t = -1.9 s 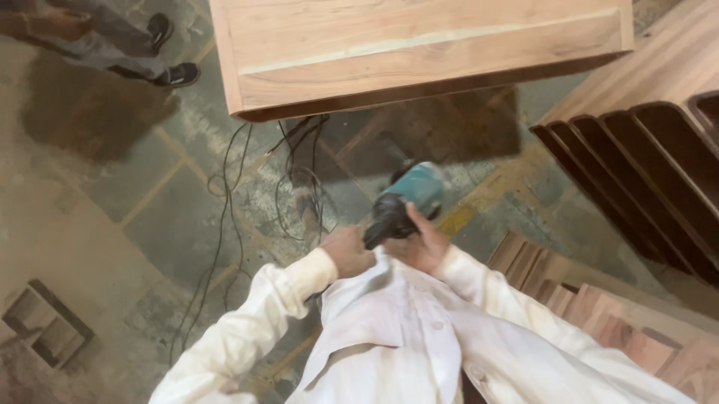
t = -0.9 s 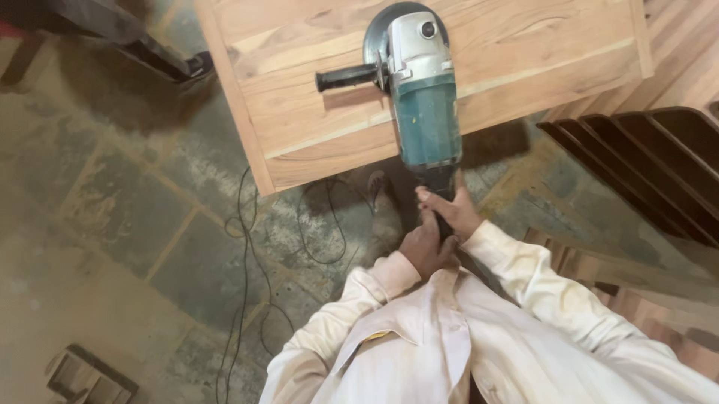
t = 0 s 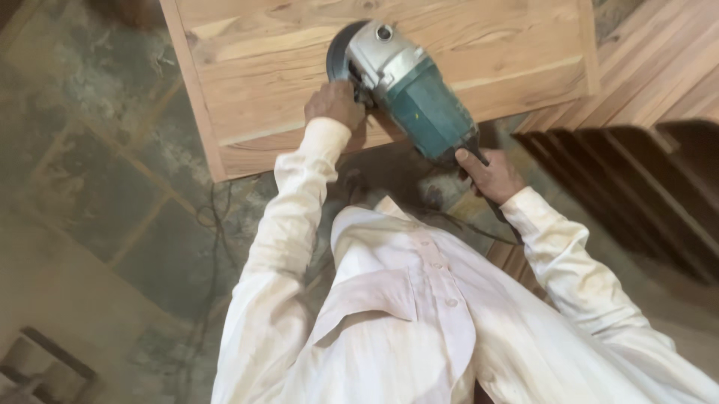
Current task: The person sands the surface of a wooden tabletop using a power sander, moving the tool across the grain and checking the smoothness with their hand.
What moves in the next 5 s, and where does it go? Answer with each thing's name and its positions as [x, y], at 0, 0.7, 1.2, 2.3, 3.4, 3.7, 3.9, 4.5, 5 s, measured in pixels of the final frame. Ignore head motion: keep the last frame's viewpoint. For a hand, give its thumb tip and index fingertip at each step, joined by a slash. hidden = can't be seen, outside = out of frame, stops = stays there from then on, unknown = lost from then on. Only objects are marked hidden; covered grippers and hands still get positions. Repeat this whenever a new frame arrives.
teal power sander: [416, 95] [430, 105] [417, 120] [207, 183] [381, 123] [439, 113] [469, 107] [523, 103] [463, 111]
left hand: [358, 109]/[347, 100] [381, 131]/[372, 125] [389, 114]/[346, 82] [172, 185]/[131, 181] [342, 124]/[297, 103] [402, 104]/[357, 76] [441, 92]/[396, 59] [511, 71]/[481, 28] [438, 83]/[402, 40]
right hand: [458, 153]/[462, 174] [489, 133]/[508, 159] [485, 141]/[502, 159] [255, 185]/[304, 186] [445, 137]/[480, 150] [497, 133]/[526, 155] [528, 134]/[535, 167] [574, 144]/[555, 173] [516, 141]/[511, 176]

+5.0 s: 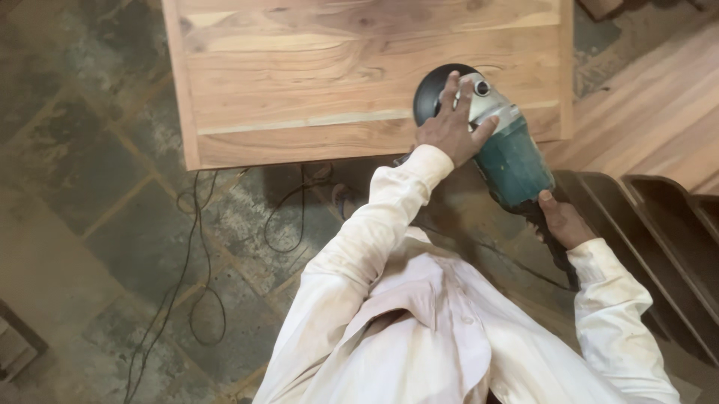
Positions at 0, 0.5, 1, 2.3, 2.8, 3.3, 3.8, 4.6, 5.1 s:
teal power sander: [506, 151] [367, 118] [268, 88] [569, 98] [431, 52] [292, 85] [349, 63] [466, 39] [458, 45]
left hand: [495, 121]/[468, 76] [336, 101]/[298, 71] [220, 70]/[189, 57] [579, 49]/[569, 19] outside [239, 54]/[218, 44] [306, 21]/[279, 12] outside outside
right hand: [548, 190]/[531, 222] [422, 144]/[439, 171] [312, 104]/[349, 132] [586, 144]/[549, 178] [460, 98]/[450, 140] [337, 106]/[359, 140] [396, 90]/[411, 129] [507, 79]/[496, 127] [498, 93]/[483, 139]

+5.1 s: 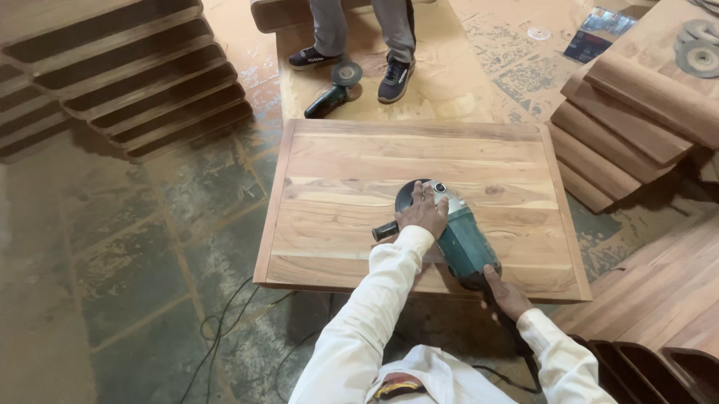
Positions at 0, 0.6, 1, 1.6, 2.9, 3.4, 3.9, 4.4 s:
teal power sander: [458, 230] [455, 254] [441, 291] [424, 298] [263, 296] [353, 296] [460, 315] [507, 342]
left hand: [444, 200]/[427, 183] [444, 226]/[431, 203] [414, 266]/[405, 240] [389, 278]/[373, 253] [224, 286]/[214, 273] [310, 278]/[302, 263] [423, 284]/[412, 260] [492, 296]/[490, 269]
right hand: [489, 265]/[483, 299] [482, 295]/[474, 326] [474, 337]/[468, 363] [473, 342]/[478, 366] [299, 316]/[326, 335] [393, 320]/[415, 349] [508, 359]/[513, 388] [532, 402]/outside

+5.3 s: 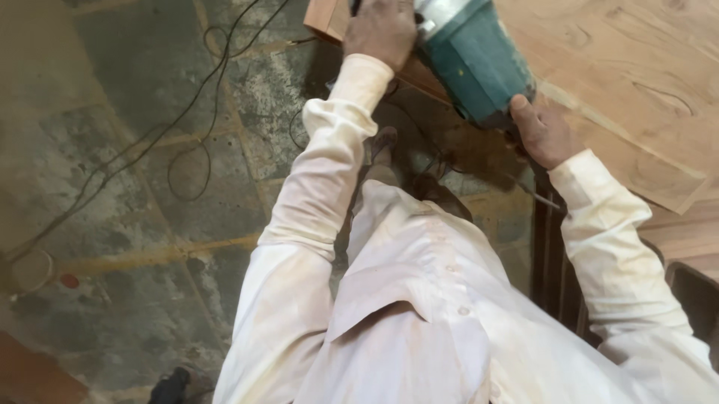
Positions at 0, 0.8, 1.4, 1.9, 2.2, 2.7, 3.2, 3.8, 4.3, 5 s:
teal power sander: [466, 43] [567, 117] [701, 209] outside [688, 263] [581, 138] [717, 145] outside [648, 207] outside
left hand: outside/[395, 1] [522, 69]/[517, 23] [697, 150]/[718, 102] outside outside [590, 62]/[589, 26] outside outside [689, 168]/[706, 137] outside
right hand: [519, 97]/[515, 131] [615, 178]/[602, 210] [716, 274]/[662, 274] outside/[667, 312] [670, 319]/[613, 308] [603, 214]/[559, 225] outside/[665, 236] outside/[658, 307] [636, 275]/[583, 265] outside/[674, 240]

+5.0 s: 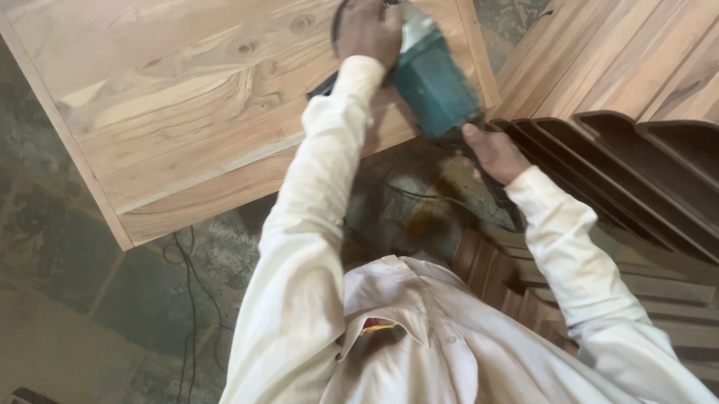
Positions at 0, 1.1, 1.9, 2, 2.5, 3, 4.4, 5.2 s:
teal power sander: [425, 72] [181, 155] [176, 95] [202, 85] [328, 36] [452, 6] [62, 134] [208, 51]
left hand: [394, 4]/[387, 2] [116, 132]/[94, 112] [91, 70]/[76, 61] [119, 58]/[95, 41] outside outside outside [114, 7]/[106, 1]
right hand: [469, 127]/[458, 156] [248, 177]/[287, 194] [248, 107]/[292, 130] [279, 98]/[317, 125] [394, 68]/[417, 103] [507, 60]/[495, 99] [125, 155]/[184, 168] [283, 79]/[322, 110]

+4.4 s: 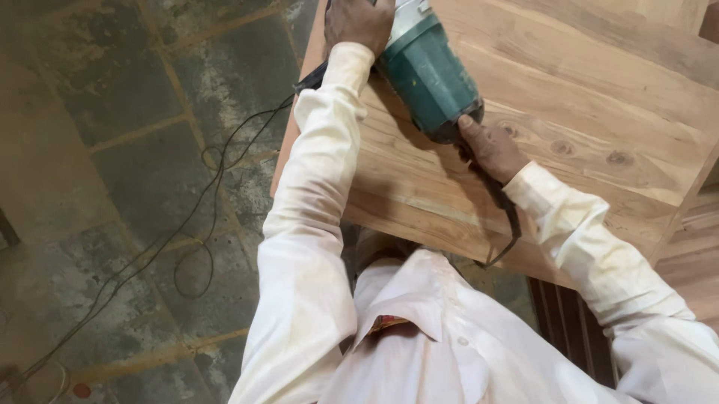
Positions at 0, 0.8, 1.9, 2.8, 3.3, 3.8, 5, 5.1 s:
teal power sander: [420, 62] [584, 105] [708, 219] [434, 34] [555, 47] outside [660, 177] [632, 158]
left hand: outside [574, 32]/[558, 18] outside outside outside outside [716, 126]/outside [680, 100]/[693, 60]
right hand: [466, 120]/[461, 153] [621, 169]/[589, 197] [691, 283]/[632, 286] [474, 108]/[466, 144] [583, 124]/[549, 157] outside/[653, 229] [631, 246]/[582, 251] [611, 228]/[565, 242]

